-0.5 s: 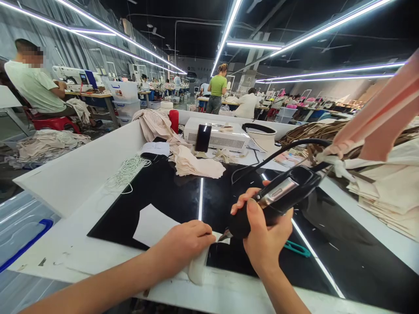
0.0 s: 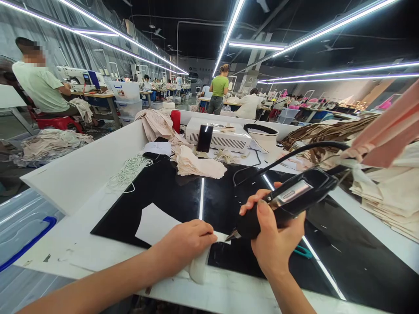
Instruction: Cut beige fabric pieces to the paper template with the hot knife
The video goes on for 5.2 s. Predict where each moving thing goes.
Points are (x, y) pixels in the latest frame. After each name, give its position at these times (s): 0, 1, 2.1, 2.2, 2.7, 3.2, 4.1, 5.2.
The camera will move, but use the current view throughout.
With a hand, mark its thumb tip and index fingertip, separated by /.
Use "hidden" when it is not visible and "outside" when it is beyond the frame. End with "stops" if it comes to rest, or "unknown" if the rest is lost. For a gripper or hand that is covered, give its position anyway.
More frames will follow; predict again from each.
black electric hot knife: (287, 201) (299, 218) (286, 205) (280, 203) (268, 196) (271, 202) (262, 198) (281, 198)
pale beige fabric piece: (175, 234) (178, 233) (181, 234) (181, 234) (181, 234) (183, 237) (185, 236) (188, 248)
left hand: (206, 240)/(217, 241) (194, 244)/(208, 248) (221, 297)/(218, 251) (222, 298)/(219, 252) (220, 300)/(219, 254) (210, 295)/(214, 254) (208, 303)/(209, 256) (183, 242)/(190, 244)
right hand: (257, 198)/(277, 186) (258, 216)/(284, 203) (251, 202)/(272, 188) (246, 202)/(268, 187) (238, 196)/(257, 184) (235, 203)/(259, 190) (231, 198)/(255, 185) (248, 198)/(269, 183)

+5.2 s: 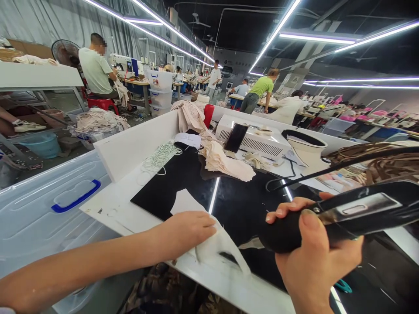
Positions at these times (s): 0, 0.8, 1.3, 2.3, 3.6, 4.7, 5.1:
black electric hot knife: (344, 215) (395, 244) (375, 243) (383, 247) (352, 229) (346, 228) (341, 221)
pale beige fabric piece: (208, 237) (235, 239) (228, 228) (227, 234) (227, 237) (229, 244) (229, 244)
left hand: (204, 231)/(211, 234) (221, 241)/(225, 248) (242, 258)/(245, 262) (232, 263)/(247, 263) (239, 281)/(246, 261) (225, 265)/(235, 251) (226, 265)/(235, 251)
right hand: (298, 206)/(326, 196) (330, 226)/(362, 217) (315, 226)/(350, 217) (323, 233)/(350, 221) (302, 217)/(329, 207) (301, 217)/(328, 205) (295, 211)/(321, 201)

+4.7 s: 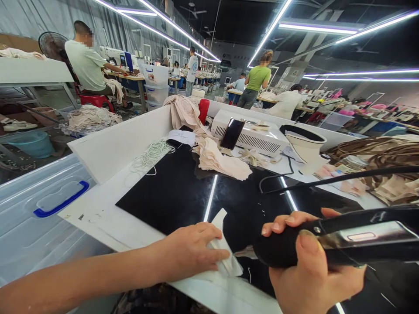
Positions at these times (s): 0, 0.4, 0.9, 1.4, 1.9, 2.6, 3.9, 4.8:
black electric hot knife: (347, 238) (342, 230) (328, 222) (328, 220) (327, 220) (327, 217) (295, 195) (365, 205)
pale beige fabric piece: (221, 248) (221, 248) (221, 248) (204, 260) (204, 257) (202, 254) (208, 256) (198, 256)
left hand: (217, 270)/(227, 255) (218, 270)/(227, 255) (217, 274)/(228, 256) (217, 232)/(226, 235) (204, 226)/(219, 234) (197, 226)/(216, 236) (204, 229)/(220, 238) (221, 237)/(223, 234)
right hand: (297, 224)/(327, 210) (290, 218)/(319, 205) (282, 209)/(311, 198) (278, 208)/(309, 198) (279, 210)/(309, 199) (276, 207)/(304, 199) (262, 189)/(289, 181) (306, 214)/(310, 199)

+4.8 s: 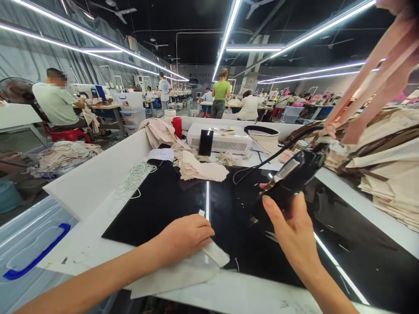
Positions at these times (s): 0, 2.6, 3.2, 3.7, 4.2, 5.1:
black electric hot knife: (291, 181) (331, 197) stops
pale beige fabric piece: (193, 266) (190, 300) (188, 301) (187, 303) (191, 306) (190, 310)
left hand: (211, 240)/(213, 237) (216, 299)/(214, 296) (211, 297)/(211, 298) (208, 299)/(208, 300) (210, 300)/(213, 306) (208, 302)/(210, 308)

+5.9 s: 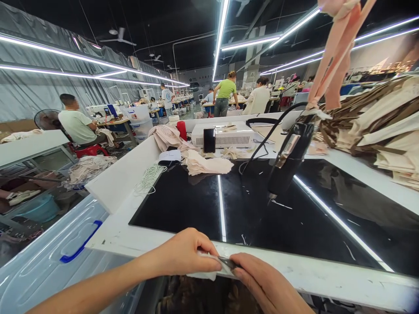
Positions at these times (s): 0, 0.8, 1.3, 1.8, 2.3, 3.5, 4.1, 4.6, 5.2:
pale beige fabric piece: (208, 271) (208, 274) (208, 275) (208, 277) (208, 278) (200, 276) (204, 255) (200, 233) (201, 166)
teal-handled thread snips: (230, 263) (227, 265) (226, 267) (225, 267) (224, 267) (272, 244) (294, 219) hidden hidden
left hand: (218, 269)/(218, 273) (220, 273)/(223, 278) (219, 274)/(220, 279) (220, 275)/(210, 279) (221, 276)/(212, 283) (225, 265)/(223, 263) (219, 231)/(218, 239) (206, 218)/(209, 220) (190, 155)/(193, 158)
right hand: (234, 266)/(231, 277) (231, 269)/(225, 277) (231, 269)/(226, 278) (228, 270)/(223, 279) (228, 270)/(225, 280) (275, 256)/(266, 241) (290, 229)/(287, 215) unknown

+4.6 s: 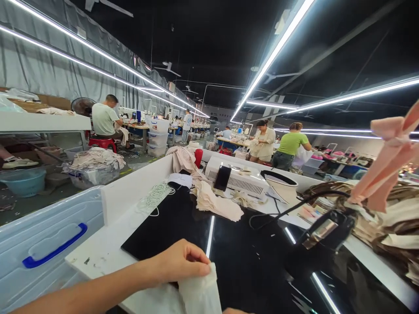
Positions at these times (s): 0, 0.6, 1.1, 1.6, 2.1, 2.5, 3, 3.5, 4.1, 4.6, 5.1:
pale beige fabric piece: (202, 293) (215, 204) (217, 202) (223, 206) (233, 211) stops
left hand: (212, 273)/(211, 275) (207, 188)/(208, 191) (202, 195)/(207, 196) (183, 182)/(187, 182) (179, 185)/(177, 186) (199, 189)/(198, 196) (207, 193)/(199, 199) (206, 198)/(199, 197) (210, 192)/(201, 194) (208, 190)/(200, 193) (211, 186)/(203, 191)

